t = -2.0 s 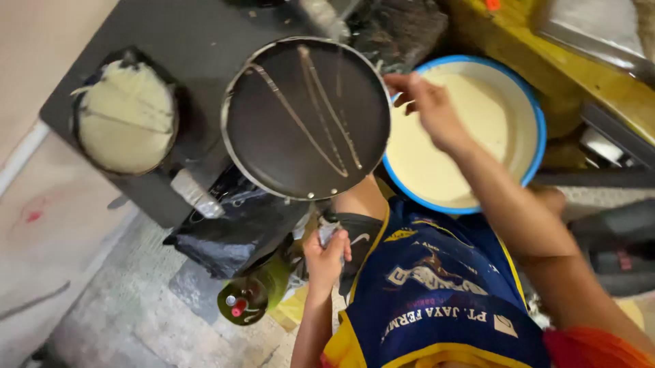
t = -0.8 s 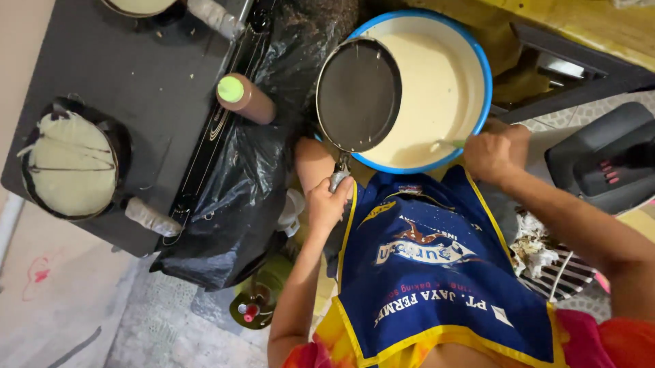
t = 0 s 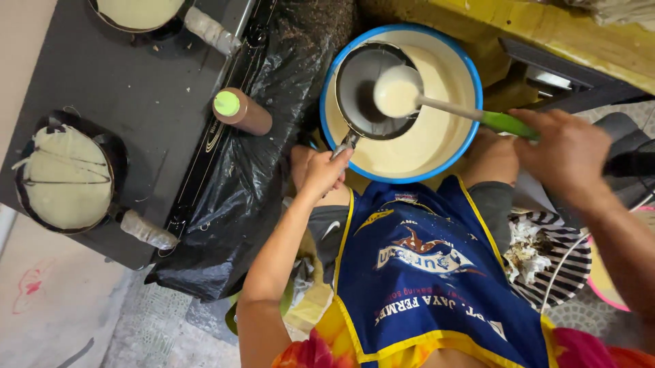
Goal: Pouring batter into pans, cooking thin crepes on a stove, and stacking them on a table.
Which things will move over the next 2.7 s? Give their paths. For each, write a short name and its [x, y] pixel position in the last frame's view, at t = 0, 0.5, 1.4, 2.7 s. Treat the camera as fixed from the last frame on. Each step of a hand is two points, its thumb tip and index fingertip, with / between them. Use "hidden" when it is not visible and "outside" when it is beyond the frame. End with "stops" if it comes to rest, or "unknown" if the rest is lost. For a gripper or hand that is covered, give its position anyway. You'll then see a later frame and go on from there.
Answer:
black frying pan with wrapped handle: [377, 90] [342, 82] [402, 104] [383, 91]
ladle with green handle: [461, 110] [436, 68] [462, 98] [493, 119]
left hand: [350, 150]/[347, 168] [329, 147]/[333, 163] [380, 150]/[374, 165] [349, 166]/[328, 177]
right hand: [521, 138]/[519, 108] [493, 101]/[477, 76] [501, 136]/[504, 106] [519, 150]/[520, 135]

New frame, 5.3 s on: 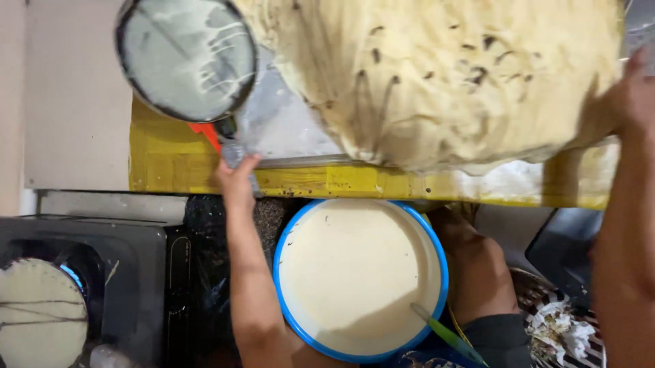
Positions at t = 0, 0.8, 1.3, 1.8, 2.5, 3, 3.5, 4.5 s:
black frying pan with wrapped handle: [187, 57] [107, 102] outside outside [25, 321] stops
black frying pan with wrapped handle: [36, 312] [36, 312] [36, 312] [106, 249] [427, 140] outside outside [50, 29]
thin crepe with chocolate stripes: [39, 312] [39, 312] [39, 312] [102, 256] [425, 144] [472, 40] outside outside
left hand: [258, 155]/[241, 143] [230, 188]/[220, 188] outside outside outside unknown
right hand: [598, 72]/[649, 44] [564, 122]/[574, 104] [191, 321]/[200, 298] [150, 350]/[146, 345] [515, 297]/[479, 258] [534, 29]/[545, 1] outside outside

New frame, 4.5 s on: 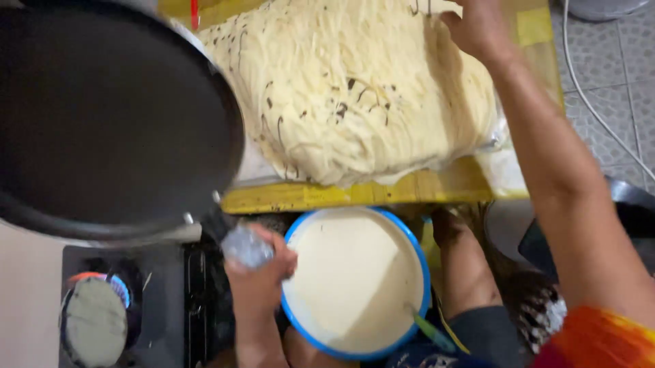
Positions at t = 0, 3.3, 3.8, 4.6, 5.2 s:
black frying pan with wrapped handle: [107, 118] [111, 217] outside outside [317, 357]
thin crepe with chocolate stripes: [430, 10] outside hidden hidden hidden
left hand: [293, 251]/[266, 239] [221, 334]/[239, 337] outside outside outside
right hand: [440, 13]/outside outside [301, 234]/[294, 236] outside/[329, 365] outside/[383, 347]

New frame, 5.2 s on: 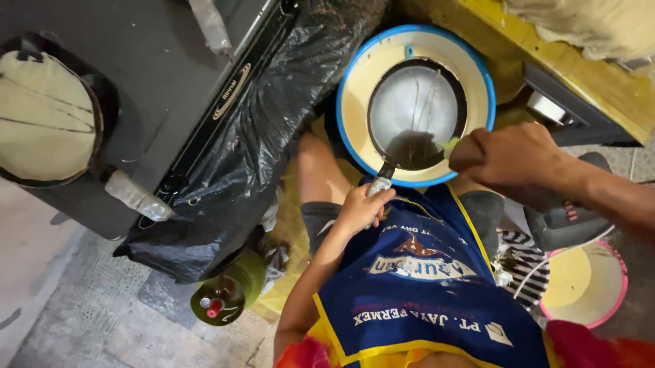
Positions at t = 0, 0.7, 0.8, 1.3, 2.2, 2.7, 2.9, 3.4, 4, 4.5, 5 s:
black frying pan with wrapped handle: [417, 114] [264, 119] [319, 111] [377, 107] [332, 121] [202, 126] [179, 111] [174, 53] [167, 44] stops
black frying pan with wrapped handle: [43, 118] [43, 118] [43, 118] [43, 118] [43, 118] [43, 118] [43, 118] [43, 118] [43, 118] [31, 111] [75, 35]
ladle with green handle: [409, 52] [409, 52] [409, 52] [409, 52] [416, 64] [420, 69] [420, 81] [440, 121] [442, 130] [436, 136] [441, 138]
brown squeeze bottle with green cap: [496, 167] [293, 68] [269, 57] stops
left hand: [391, 190]/[383, 202] [324, 228]/[313, 238] [343, 220]/[331, 228] [358, 184]/[349, 195] [338, 217]/[336, 223] [275, 205]/[281, 212] [258, 183]/[267, 192] [221, 120]/[248, 126] [151, 184]/[147, 194] [121, 164]/[140, 175] [117, 45]/[152, 68]
right hand: [463, 161]/[484, 137] [329, 96]/[325, 64] [386, 146]/[396, 114] [468, 157]/[478, 145] [409, 41]/[418, 51] [411, 49]/[436, 43] [420, 58]/[435, 54] [463, 109]/[468, 104] [467, 124]/[473, 120] [458, 137]/[464, 129] [461, 141]/[468, 134]

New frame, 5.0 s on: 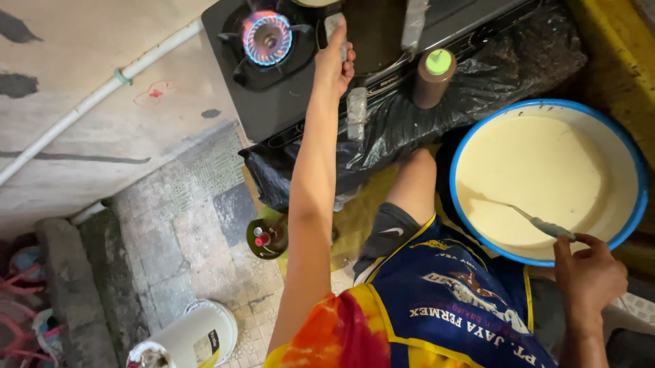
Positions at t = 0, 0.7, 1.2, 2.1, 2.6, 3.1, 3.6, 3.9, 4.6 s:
black frying pan with wrapped handle: [315, 3] outside stops
ladle with green handle: [545, 226] [547, 233] [552, 224] [543, 182] [513, 164] [516, 175] [517, 189] [516, 200] [530, 207]
crumpled white tissue: hidden hidden hidden hidden hidden hidden [546, 210] [506, 202] hidden
left hand: [343, 21]/[350, 46] [558, 253]/[569, 243] [551, 239]/[558, 236] [528, 195]/[530, 191] [498, 178]/[504, 164] [485, 199]/[511, 190] [491, 192]/[513, 183] [508, 201]/[517, 195] [516, 205]/[522, 197]
right hand: [567, 239]/[579, 237] [538, 246]/[551, 238] [528, 231]/[538, 223] [548, 189]/[557, 177] unknown

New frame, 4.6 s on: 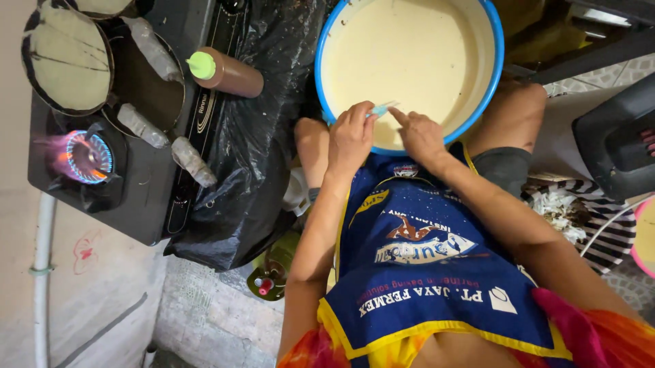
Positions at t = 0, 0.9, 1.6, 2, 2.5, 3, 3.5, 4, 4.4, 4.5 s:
ladle with green handle: [380, 109] [377, 111] [370, 115] [370, 114] [370, 116] hidden hidden hidden [395, 150] [400, 151]
crumpled white tissue: hidden [385, 115] [382, 115] [375, 114] [390, 99] hidden hidden hidden [467, 108] [465, 109]
left hand: [376, 113]/[373, 104] [375, 112]/[382, 101] [362, 115]/[370, 105] [367, 113]/[375, 105] [358, 115]/[366, 105] [384, 103]/[372, 75] [398, 99]/[395, 72] [387, 110]/[397, 74] [416, 166]/[441, 157] [417, 171]/[448, 161]
right hand: [399, 130]/[391, 107] [386, 113]/[376, 103] [383, 119]/[378, 109] [371, 120]/[369, 108] [388, 108]/[387, 88] [376, 124]/[379, 111] [382, 120]/[386, 108] [395, 128]/[394, 110] [474, 96]/[461, 94] [489, 86]/[455, 91]

